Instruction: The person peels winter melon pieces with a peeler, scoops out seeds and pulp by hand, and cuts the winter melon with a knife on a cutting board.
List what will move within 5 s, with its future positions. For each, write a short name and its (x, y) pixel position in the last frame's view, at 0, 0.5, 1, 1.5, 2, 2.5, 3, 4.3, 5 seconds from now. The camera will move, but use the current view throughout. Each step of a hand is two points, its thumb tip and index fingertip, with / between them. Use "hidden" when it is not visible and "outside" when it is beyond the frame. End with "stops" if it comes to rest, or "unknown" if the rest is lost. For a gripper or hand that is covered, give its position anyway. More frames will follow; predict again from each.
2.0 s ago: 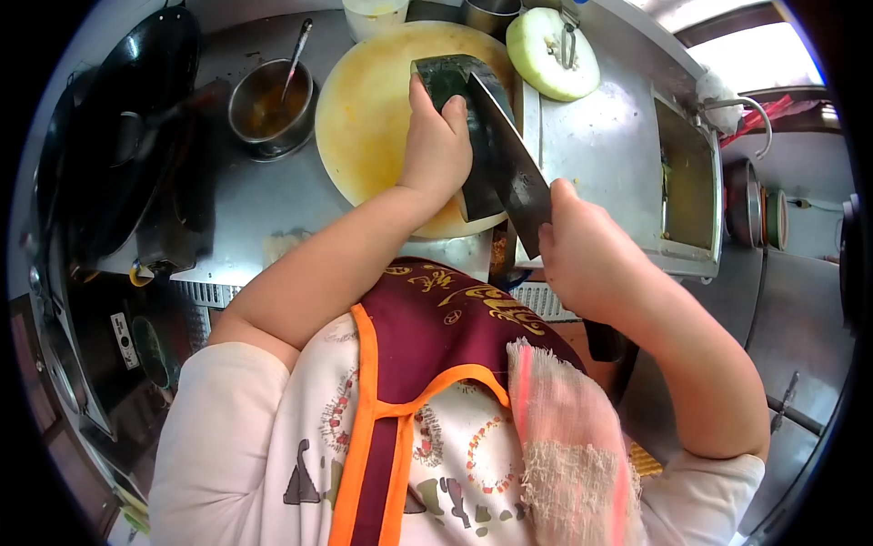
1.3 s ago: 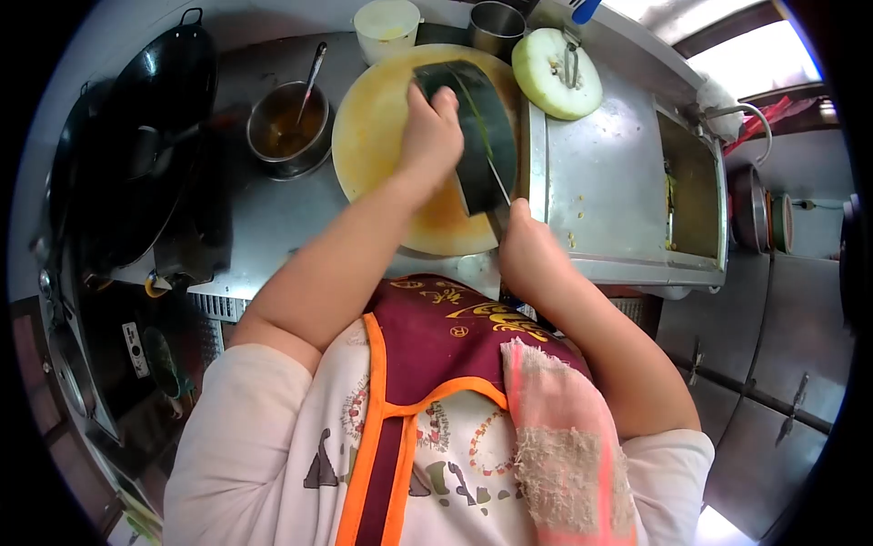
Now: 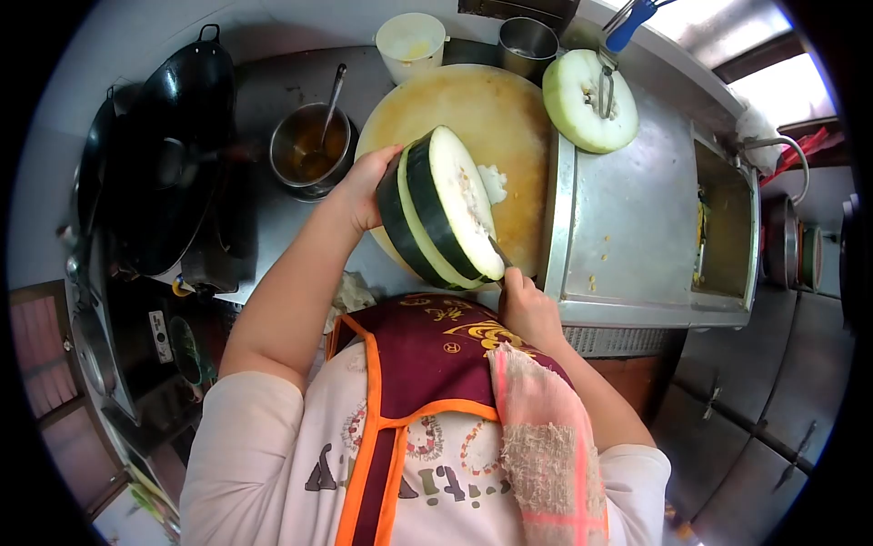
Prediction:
black-handled cleaver: (499, 254) (499, 234) (495, 182) (471, 187) (457, 195) (445, 185) (483, 250) (528, 153) (486, 261)
winter melon slice with a gap in its rim: (457, 202) (461, 162) (476, 122) (452, 124) (420, 154) (425, 149) (443, 184) (410, 212) (367, 215)
round winter melon slice with dark rind: (412, 221) (430, 176) (457, 143) (438, 142) (410, 180) (411, 169) (433, 204) (378, 278) (358, 248)
left hand: (408, 148)/(437, 158) (479, 235)/(449, 132) (487, 87)/(464, 61) (442, 84)/(421, 46) (383, 108)/(387, 108) (400, 95)/(404, 97) (418, 128)/(422, 134) (350, 218)/(355, 173) (289, 211)/(295, 173)
right hand: (505, 293)/(511, 283) (509, 256)/(517, 250) (511, 208)/(511, 203) (488, 223)/(491, 225) (512, 246)/(511, 245) (484, 244)/(480, 244) (508, 286)/(510, 281) (554, 219)/(561, 205) (518, 321)/(517, 292)

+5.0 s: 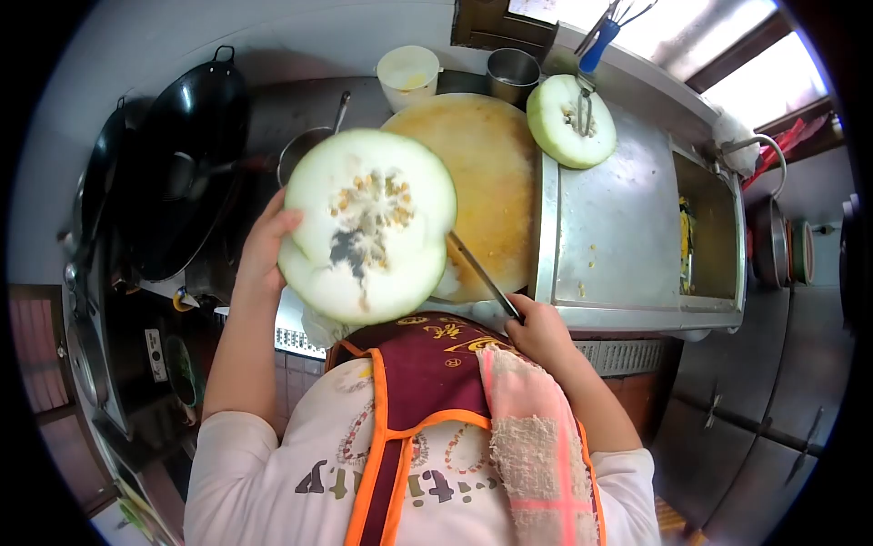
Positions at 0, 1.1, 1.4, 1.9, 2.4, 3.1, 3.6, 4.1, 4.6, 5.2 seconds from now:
black-handled cleaver: (479, 269) (460, 272) (503, 281) (464, 269) (565, 329) (634, 387) (653, 373) (657, 369) (641, 371) (641, 363)
winter melon slice with a gap in its rim: (371, 222) (472, 137) (471, 144) stops
round winter melon slice with dark rind: (362, 253) (472, 156) (463, 169) (463, 169) hidden hidden hidden hidden hidden hidden
left hand: (301, 216)/(305, 184) (425, 135)/(422, 123) (410, 220)/(396, 193) (457, 274)/(427, 230) (574, 349)/(597, 318) (483, 259)/(497, 244) (477, 287)/(471, 248) (516, 331)/(523, 297) (466, 345)/(478, 306) (514, 381)/(519, 376)
right hand: (511, 323)/(509, 297) (492, 334)/(492, 302) (511, 329)/(504, 323) (463, 312)/(463, 318) (543, 392)/(539, 390) (617, 414)/(612, 415) (635, 400)/(630, 402) (639, 391)/(633, 394) (624, 394)/(619, 395) (617, 392)/(613, 391)

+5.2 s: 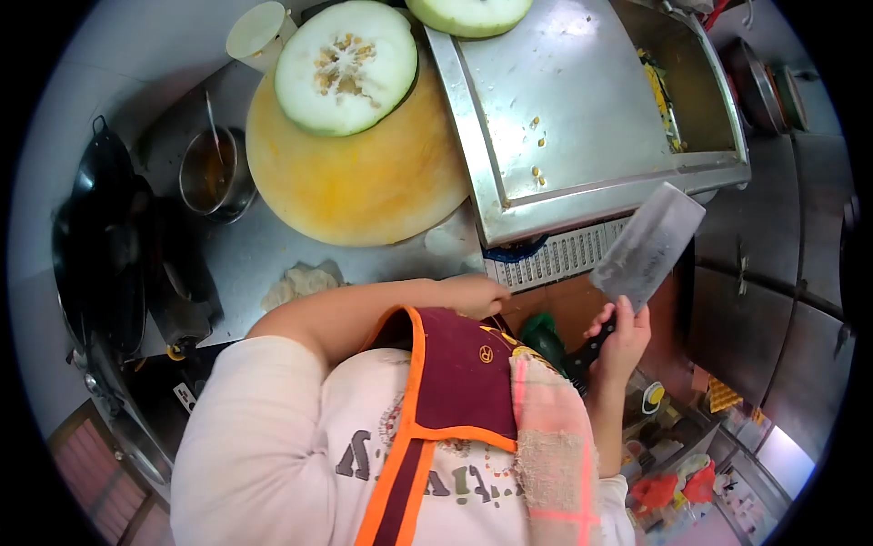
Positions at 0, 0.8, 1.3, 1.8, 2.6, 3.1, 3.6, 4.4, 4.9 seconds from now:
black-handled cleaver: (648, 248) (327, 212) (325, 207) (326, 202) (320, 181) (311, 183) stops
winter melon slice with a gap in its rim: (346, 66) (346, 66) (346, 66) (346, 66) (346, 66) (345, 67) (348, 73) (370, 95) (361, 81)
metal Y-peeler: outside outside outside outside outside outside outside (655, 112) (656, 162)
left hand: (499, 310)/(506, 300) (318, 231)/(337, 228) (321, 223)/(327, 216) (317, 211)/(325, 205) (287, 164)/(254, 164) (316, 61)/(277, 46) (322, 77)/(284, 65) (354, 113)/(344, 123) (341, 118)/(331, 102)
right hand: (623, 298)/(619, 297) (506, 205)/(492, 163) (548, 179)/(526, 148) (563, 83)/(557, 51) outside outside outside (685, 96)/(681, 85) (661, 130)/(642, 127)

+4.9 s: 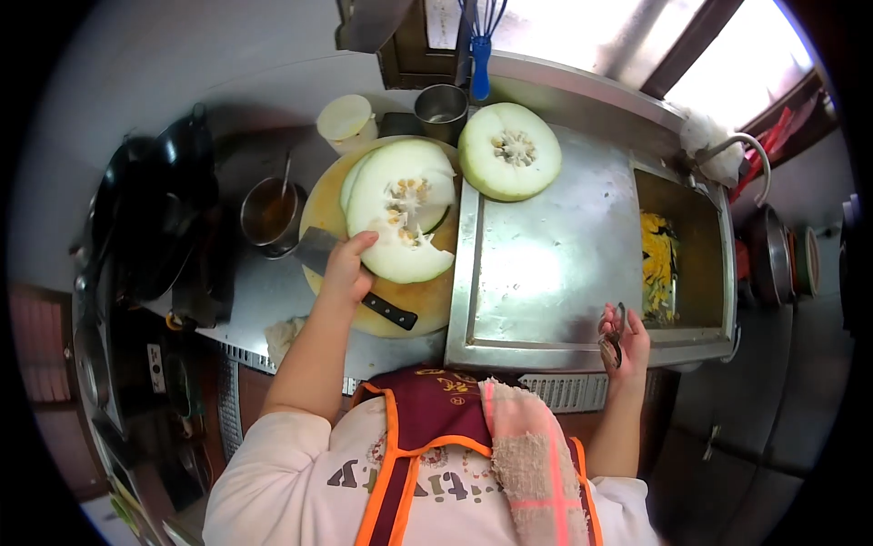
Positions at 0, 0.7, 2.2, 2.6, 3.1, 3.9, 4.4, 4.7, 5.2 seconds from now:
winter melon slice with a gap in its rim: (401, 210) (618, 287) (643, 288) (648, 283) (646, 286) (648, 300) (660, 287) (659, 298) (668, 301)
metal Y-peeler: (615, 336) (676, 309) (674, 279) (666, 289) (661, 284) (684, 260) (717, 268) (708, 275) (692, 267)
left hand: (375, 237)/(375, 218) (604, 314)/(609, 283) (650, 309)/(646, 290) (652, 308)/(651, 286) (647, 312)/(648, 289) (653, 330)/(652, 294) (660, 318)/(670, 278) (660, 322)/(668, 286) (665, 330)/(683, 293)
right hand: (628, 310)/(611, 305) (705, 285)/(705, 279) (684, 257)/(686, 254) (677, 274)/(673, 275) (667, 269)/(668, 267) (689, 250)/(689, 243) (712, 261)/(712, 256) (704, 260)/(701, 264) (699, 255)/(696, 251)

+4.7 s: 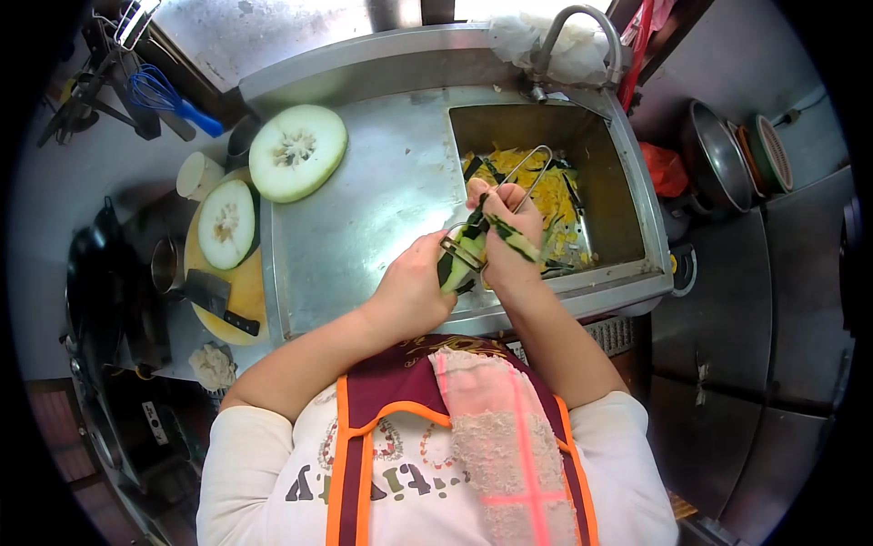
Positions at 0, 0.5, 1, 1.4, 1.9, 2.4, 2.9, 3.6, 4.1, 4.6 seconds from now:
winter melon slice with a gap in its rim: (462, 251) (472, 252) (453, 251) (445, 250) (445, 249) (420, 243) (340, 303) (330, 429) (345, 449) (371, 457)
metal Y-peeler: (505, 202) (513, 197) (503, 192) (524, 197) (532, 201) (512, 207) (426, 201) (405, 233) stops
left hand: (445, 285)/(446, 236) (451, 294)/(461, 239) (441, 294)/(441, 235) (425, 298)/(432, 236) (421, 300)/(428, 237) (382, 273)/(401, 216) (287, 337)/(303, 302) (300, 460)/(305, 427) (315, 470)/(323, 439) (349, 471)/(344, 448)
right hand: (480, 184)/(486, 191) (513, 178)/(518, 175) (501, 175)/(511, 175) (523, 166)/(524, 169) (533, 152)/(539, 154) (489, 201)/(491, 186) (433, 223)/(430, 200) (536, 280)/(518, 276) (547, 232)/(532, 211) (390, 333)/(374, 320)

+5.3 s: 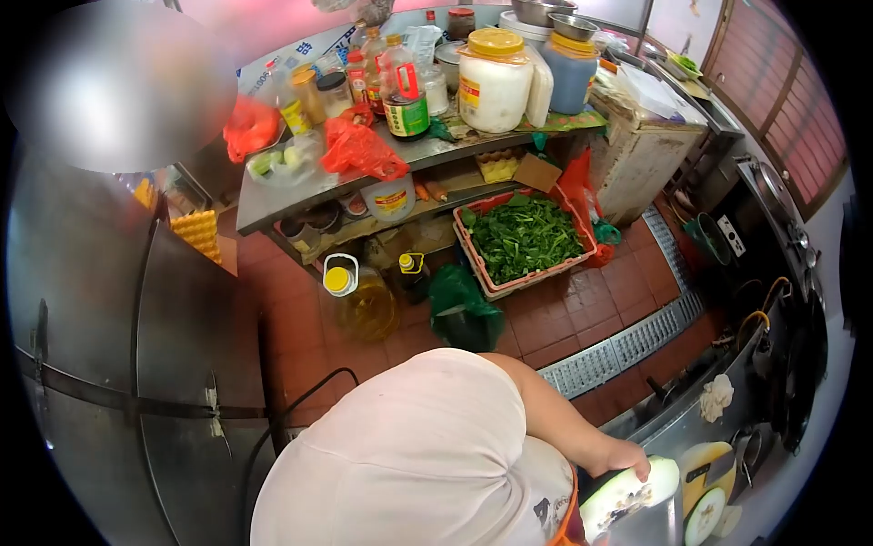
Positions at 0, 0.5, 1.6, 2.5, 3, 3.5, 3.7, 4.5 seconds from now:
winter melon slice with a gap in its rim: (628, 495) (621, 494) (614, 495) (619, 466) (634, 470) (621, 489) (619, 489) (626, 493)
left hand: (644, 479)/(646, 484) (646, 472)/(643, 466) (625, 484)/(629, 476) (640, 450)/(637, 447) (654, 453)/(654, 451) (645, 473)/(645, 473) (640, 477)/(643, 474) (638, 478)/(648, 473)
right hand: (622, 465)/(621, 455) (642, 495)/(634, 485) (632, 492)/(637, 489) (594, 495)/(593, 495) (629, 487)/(630, 476) (616, 481)/(608, 481) (614, 481)/(604, 483) (623, 494)/(620, 484)

